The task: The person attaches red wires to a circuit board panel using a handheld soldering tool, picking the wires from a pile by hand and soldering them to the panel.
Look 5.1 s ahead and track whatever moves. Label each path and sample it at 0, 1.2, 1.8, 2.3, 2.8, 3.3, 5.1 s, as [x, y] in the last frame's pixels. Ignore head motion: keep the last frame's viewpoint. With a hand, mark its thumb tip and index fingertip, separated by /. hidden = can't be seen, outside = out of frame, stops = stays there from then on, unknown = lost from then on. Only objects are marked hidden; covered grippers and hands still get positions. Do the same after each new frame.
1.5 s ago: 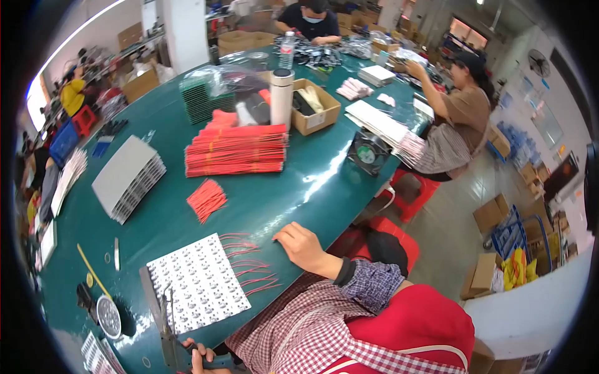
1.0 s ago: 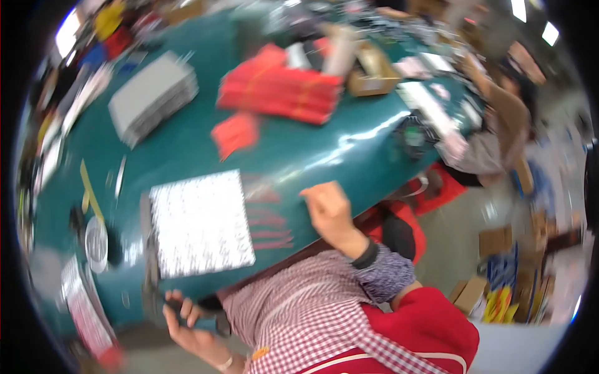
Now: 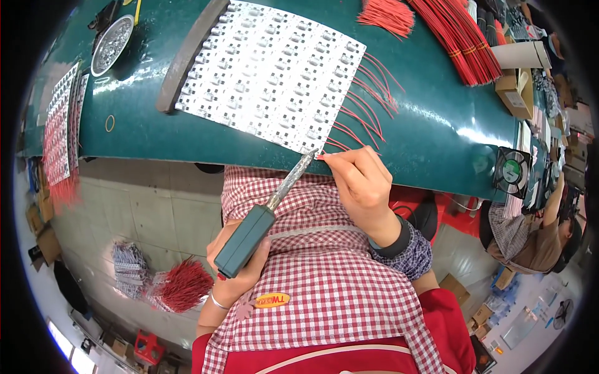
dark green soldering gun: [260, 217] [260, 222] [262, 222] [265, 221] [244, 219] [226, 217] [246, 223]
small bunch of red wires: [321, 157] [320, 159] [319, 160] [319, 160] [320, 161] [325, 181] [294, 153]
left hand: [265, 242]/[258, 230] [263, 243]/[258, 231] [265, 242]/[260, 232] [266, 241]/[261, 234] [257, 242]/[250, 228] [245, 238]/[232, 221] [250, 242]/[243, 231]
right hand: [334, 164]/[330, 158] [336, 168]/[329, 157] [331, 170]/[326, 159] [332, 171]/[327, 160] [333, 170]/[328, 160] [340, 190]/[333, 176] [304, 161]/[304, 152]

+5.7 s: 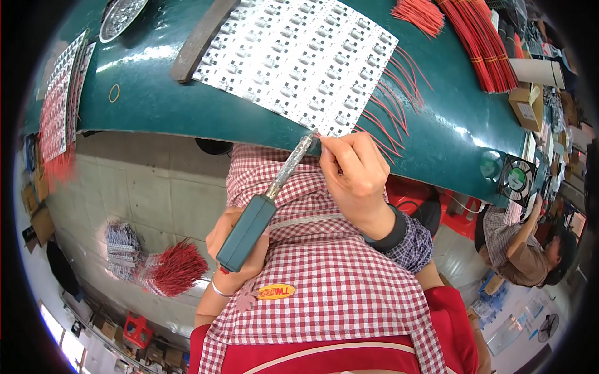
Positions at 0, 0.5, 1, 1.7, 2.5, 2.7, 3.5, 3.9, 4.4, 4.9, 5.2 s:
dark green soldering gun: [261, 206] [257, 203] [259, 203] [268, 199] [249, 198] [255, 193] [269, 185] [262, 194] [259, 188] [263, 187] [269, 184]
small bunch of red wires: [319, 137] [319, 137] [325, 133] [324, 132] [329, 131] [332, 128] [328, 128] [328, 129] [353, 144] [340, 131] [340, 131]
left hand: [261, 226]/[258, 216] [260, 226]/[255, 213] [263, 225]/[256, 213] [265, 221]/[260, 212] [257, 222]/[251, 208] [259, 218]/[254, 204] [268, 210]/[263, 199] [264, 214]/[261, 204] [263, 212]/[257, 198] [265, 210]/[259, 197] [270, 207]/[264, 196]
right hand: [327, 147]/[328, 139] [328, 145]/[328, 138] [337, 137]/[337, 128] [338, 138]/[334, 129] [343, 135]/[344, 126] [339, 130]/[341, 123] [338, 131]/[339, 123] [337, 132]/[339, 126] [382, 154]/[384, 145] [347, 117]/[342, 109] [346, 120]/[345, 112]

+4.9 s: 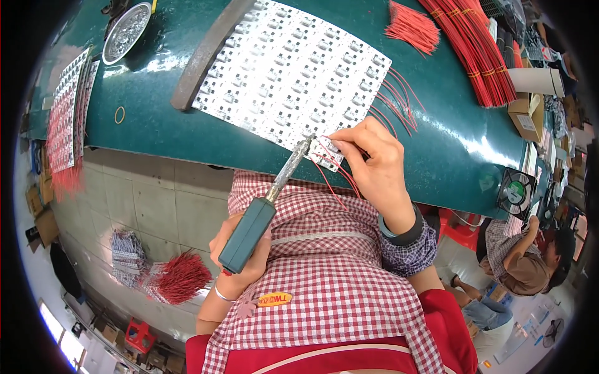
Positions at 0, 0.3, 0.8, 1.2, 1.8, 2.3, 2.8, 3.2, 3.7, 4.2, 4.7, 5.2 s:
dark green soldering gun: [261, 209] [267, 205] [256, 222] [230, 191] [225, 152] [206, 142] [203, 142] [210, 147] [235, 180] [258, 192] [265, 190] [254, 202]
small bunch of red wires: hidden hidden hidden hidden hidden hidden [418, 32] [406, 43] [333, 129] [325, 135] stops
left hand: [264, 230]/[258, 218] [268, 227]/[262, 217] [264, 234]/[261, 224] [255, 228]/[239, 203] [248, 203]/[230, 166] [231, 189]/[216, 151] [227, 192]/[208, 154] [237, 200]/[219, 163] [254, 220]/[235, 190] [262, 224]/[255, 209] [263, 222]/[259, 209] [259, 225]/[254, 211]
right hand: [341, 142]/[335, 135] [340, 144]/[338, 138] [343, 141]/[337, 135] [339, 147]/[339, 141] [399, 40]/[403, 36] [407, 36]/[408, 32] [429, 49]/[426, 43] [414, 73]/[409, 66] [348, 141]/[342, 129] [337, 148]/[332, 135] stops

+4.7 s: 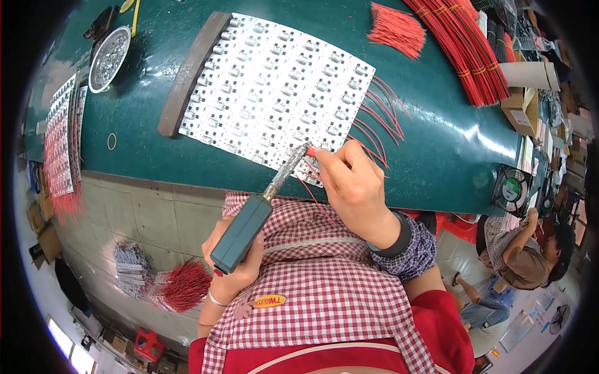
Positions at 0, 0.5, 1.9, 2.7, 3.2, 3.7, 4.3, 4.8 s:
dark green soldering gun: [256, 206] [247, 218] [241, 211] [265, 209] [252, 218] [264, 209] [251, 216] [261, 211]
right hand: [321, 163]/[320, 153] [323, 163]/[319, 153] [333, 151]/[323, 144] [335, 150]/[329, 141] stops

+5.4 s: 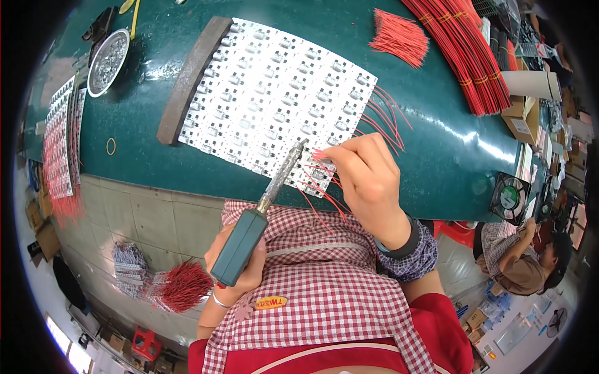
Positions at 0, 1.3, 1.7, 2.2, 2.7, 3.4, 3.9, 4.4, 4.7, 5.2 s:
dark green soldering gun: [253, 221] [254, 211] [255, 208] [262, 201] [257, 211] [245, 199] [257, 192] [263, 191] [248, 200] [252, 192]
small bunch of red wires: [318, 155] [317, 146] [327, 142] [324, 141] [324, 141] [342, 141] [325, 132] [326, 132] [325, 132] [332, 125]
left hand: [257, 240]/[251, 225] [255, 236]/[252, 222] [257, 232]/[252, 217] [260, 229]/[257, 216] [256, 232]/[254, 219] [255, 226]/[247, 210] [258, 222]/[253, 206] [256, 223]/[255, 207] [252, 226]/[247, 211] [256, 223]/[250, 206]
right hand: [338, 161]/[332, 151] [333, 156]/[329, 146] [345, 149]/[339, 141] [345, 147]/[335, 138] [341, 144]/[334, 137] [359, 151]/[354, 142] [340, 139]/[338, 132] [339, 141]/[338, 133] [338, 142]/[338, 133] [350, 132]/[348, 123]

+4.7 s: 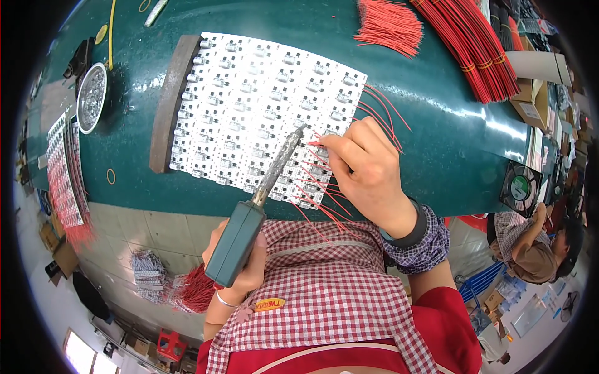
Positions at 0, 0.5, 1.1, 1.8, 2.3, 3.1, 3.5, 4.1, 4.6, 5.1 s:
dark green soldering gun: [248, 213] [252, 205] [261, 202] [266, 200] [256, 208] [266, 202] [247, 223] [253, 195] [266, 184] [270, 185]
small bunch of red wires: [315, 141] [322, 135] [319, 131] [320, 130] [319, 131] [319, 132] [318, 133] [321, 121] stops
left hand: [255, 238]/[248, 224] [259, 235]/[250, 220] [261, 231]/[256, 219] [262, 231]/[259, 220] [258, 236]/[251, 220] [261, 233]/[261, 222] [254, 242]/[249, 228] [256, 226]/[249, 209] [262, 220]/[259, 207] [263, 222]/[261, 211]
right hand: [332, 149]/[329, 142] [342, 139]/[338, 132] [342, 135]/[330, 127] [342, 136]/[330, 124] [342, 138]/[330, 125] [340, 144]/[330, 128] [344, 142]/[329, 126] [342, 132]/[332, 123] stops

